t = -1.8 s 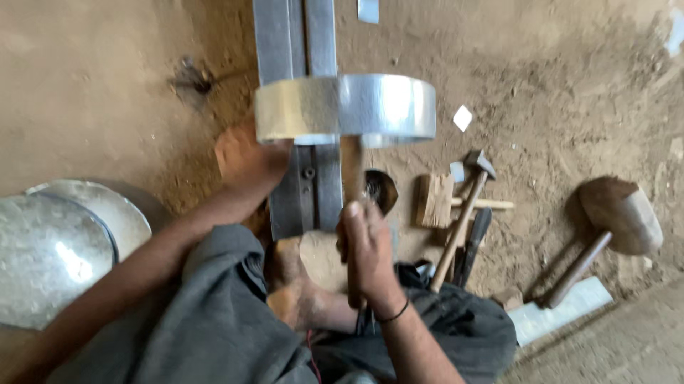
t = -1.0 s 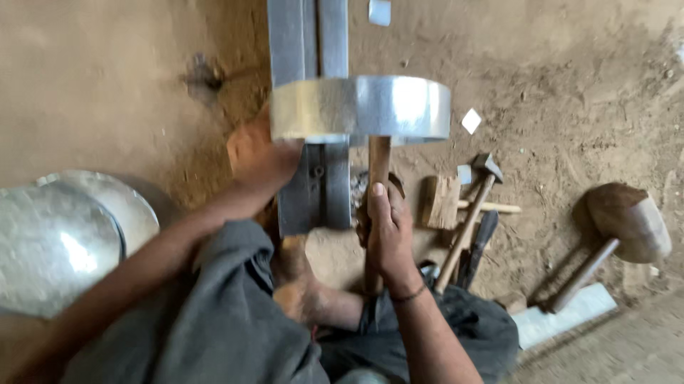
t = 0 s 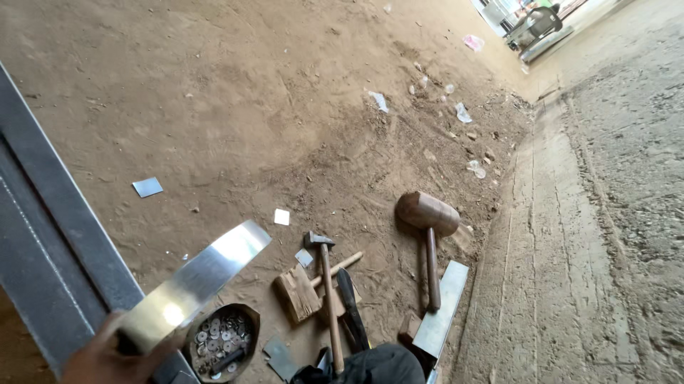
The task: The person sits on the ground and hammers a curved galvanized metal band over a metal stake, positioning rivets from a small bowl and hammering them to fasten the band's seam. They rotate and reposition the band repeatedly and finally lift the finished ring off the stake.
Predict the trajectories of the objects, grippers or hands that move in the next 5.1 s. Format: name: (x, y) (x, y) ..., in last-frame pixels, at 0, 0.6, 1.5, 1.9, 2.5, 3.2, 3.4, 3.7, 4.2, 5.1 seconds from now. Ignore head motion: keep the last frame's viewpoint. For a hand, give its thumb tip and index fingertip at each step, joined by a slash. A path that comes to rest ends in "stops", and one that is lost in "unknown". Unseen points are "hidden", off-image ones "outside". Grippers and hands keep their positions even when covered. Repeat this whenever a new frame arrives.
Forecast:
galvanized metal ring band: (195, 286) (168, 270) (176, 297) (142, 307) (103, 313) (125, 313) stops
left hand: (171, 334)/(145, 325) (94, 297)/(96, 285) (99, 343)/(85, 338) (96, 345)/(105, 333) (58, 363)/(65, 343) (81, 375)/(82, 352) (74, 372)/(77, 351) (67, 371)/(74, 353) (74, 369)/(81, 354) (83, 362)/(96, 349)
right hand: (231, 341)/(218, 333) (246, 331)/(240, 312) (189, 302)/(185, 295) (180, 310)/(176, 310) (166, 315)/(165, 311) (181, 311)/(181, 305) stops

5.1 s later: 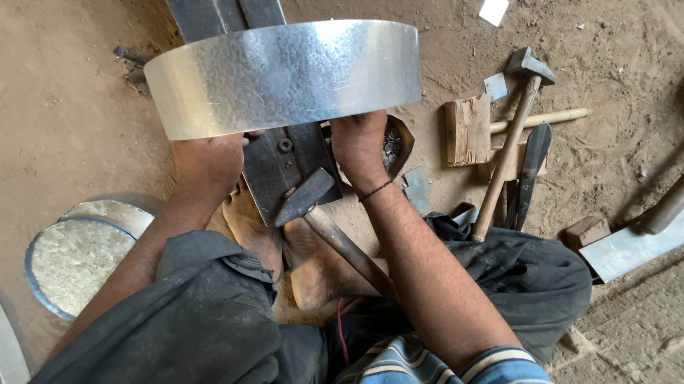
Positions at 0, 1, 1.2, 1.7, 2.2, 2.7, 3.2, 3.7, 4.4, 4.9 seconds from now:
galvanized metal ring band: (282, 79) (282, 81) (282, 81) (282, 82) (283, 81) (304, 67) (321, 61) (339, 61) (326, 62) (338, 68)
cross-peen hammer with wooden handle: (335, 235) (335, 235) (335, 235) (335, 235) (335, 235) (335, 235) (348, 232) (366, 166) (357, 223) (357, 223)
left hand: (244, 118)/(254, 110) (240, 128)/(239, 114) (237, 126)/(240, 113) (241, 130)/(237, 114) (243, 129)/(242, 120) (240, 95)/(239, 87) (252, 98)/(247, 93) (275, 93)/(226, 90) (255, 95)/(242, 74) (266, 95)/(230, 55)
right hand: (332, 101)/(333, 96) (332, 101)/(333, 98) (333, 101)/(333, 97) (334, 102)/(335, 97) (333, 102)/(335, 94) (333, 103)/(327, 101) (367, 265)/(369, 241) (363, 144)/(356, 156) (334, 180)/(331, 170) (319, 97)/(330, 87)

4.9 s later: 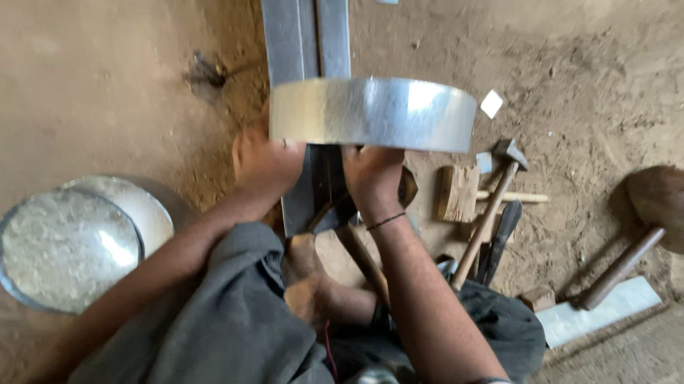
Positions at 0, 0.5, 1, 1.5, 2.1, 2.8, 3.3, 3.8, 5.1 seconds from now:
galvanized metal ring band: (372, 114) (370, 116) (364, 96) (369, 105) (368, 103) (371, 103) (367, 99) (368, 98) (373, 104)
cross-peen hammer with wooden handle: (358, 251) (358, 251) (421, 253) (388, 192) (362, 103) (391, 208) (379, 195) (373, 188) (370, 189)
left hand: (304, 120)/(284, 79) (300, 123)/(294, 100) (301, 111)/(278, 102) (305, 114)/(275, 78) (306, 111)/(268, 98) (306, 112)/(277, 122) (312, 104)/(282, 88) (304, 109)/(278, 83) (309, 111)/(295, 83)
right hand: (346, 133)/(357, 128) (351, 174)/(372, 164) (407, 279)/(398, 274) (386, 192)/(383, 205) (348, 135)/(362, 124) (377, 229)/(377, 237) (363, 225)/(360, 203) (374, 204)/(371, 216) (373, 176)/(369, 205)

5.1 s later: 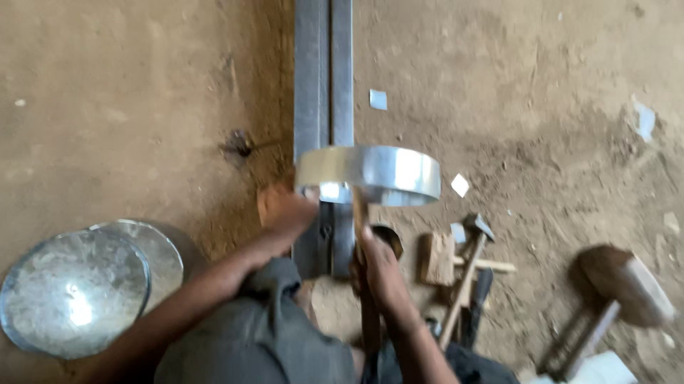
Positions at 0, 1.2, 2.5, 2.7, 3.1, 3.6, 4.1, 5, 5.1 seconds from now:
galvanized metal ring band: (368, 176) (369, 173) (364, 178) (363, 178) (360, 175) (365, 179) (361, 179) (342, 185) (336, 181)
cross-peen hammer with wooden handle: (363, 245) (375, 234) (360, 240) (365, 238) (366, 254) (379, 257) (369, 230) (347, 311) (345, 308)
left hand: (317, 178)/(306, 156) (319, 176)/(280, 169) (311, 188)/(294, 159) (307, 188)/(297, 163) (313, 186)/(302, 161) (319, 190)/(291, 150) (309, 183)/(301, 161) (295, 197)/(288, 180) (288, 186)/(290, 177)
right hand: (366, 234)/(362, 260) (376, 225)/(369, 250) (359, 232)/(354, 259) (366, 236)/(360, 266) (368, 260)/(363, 289) (380, 263)/(371, 288) (370, 236)/(361, 261) (355, 352)/(368, 339) (351, 346)/(366, 322)

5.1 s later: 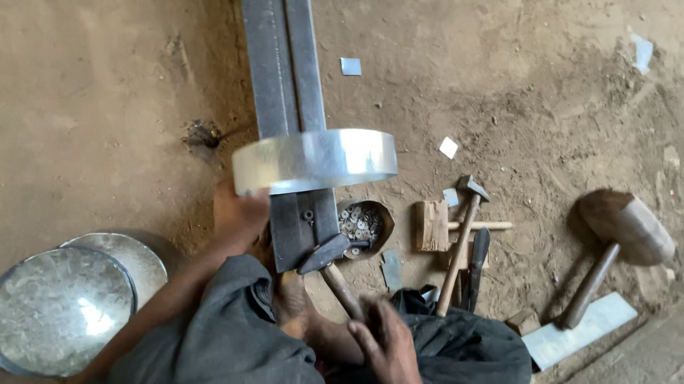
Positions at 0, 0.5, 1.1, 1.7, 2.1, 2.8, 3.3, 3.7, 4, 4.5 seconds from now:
galvanized metal ring band: (315, 162) (330, 152) (299, 126) (294, 125) (297, 127) (262, 117) (291, 140) (270, 132) (268, 120) (310, 105)
small dark metal nut: (308, 214) (308, 214) (308, 214) (308, 214) (308, 214) (309, 218) (308, 198) (316, 191) hidden hidden
left hand: (265, 174)/(266, 164) (266, 166)/(277, 205) (289, 210)/(274, 183) (288, 200)/(271, 184) (219, 121)/(214, 119) (227, 162)/(220, 142) (247, 163)/(236, 144) (237, 158)/(241, 152) (236, 158)/(238, 149) (266, 154)/(264, 139)
right hand: (353, 326)/(366, 301) (364, 218)/(357, 213) (322, 193)/(321, 171) (319, 186)/(321, 183) (361, 148)/(369, 136) (315, 230)/(320, 223) (320, 223)/(322, 217) (330, 191)/(323, 182) (325, 178)/(316, 160) (307, 210)/(306, 194)

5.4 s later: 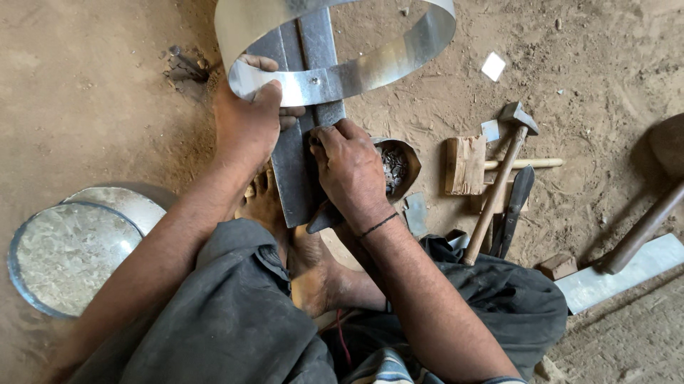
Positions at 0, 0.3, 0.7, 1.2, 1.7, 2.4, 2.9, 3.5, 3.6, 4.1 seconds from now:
galvanized metal ring band: (335, 37) (341, 39) (277, 22) (286, 36) (293, 43) (288, 23) (312, 48) (320, 37) (311, 36) (296, 37)
cross-peen hammer with wooden handle: (351, 247) (351, 247) (358, 248) (363, 166) (331, 125) (352, 244) stops
left hand: (274, 86)/(273, 70) (275, 88)/(265, 67) (249, 33)/(248, 51) (262, 26)/(249, 56) (269, 25)/(232, 51) (259, 59)/(250, 63) (245, 83)/(212, 45) (250, 77)/(244, 59) (238, 78)/(236, 55) (249, 87)/(246, 58)
right hand: (314, 148)/(316, 137) (356, 155)/(354, 143) (367, 278)/(384, 262) (383, 192)/(370, 202) (361, 144)/(348, 161) (370, 273)/(384, 254) (357, 272)/(369, 248) stops

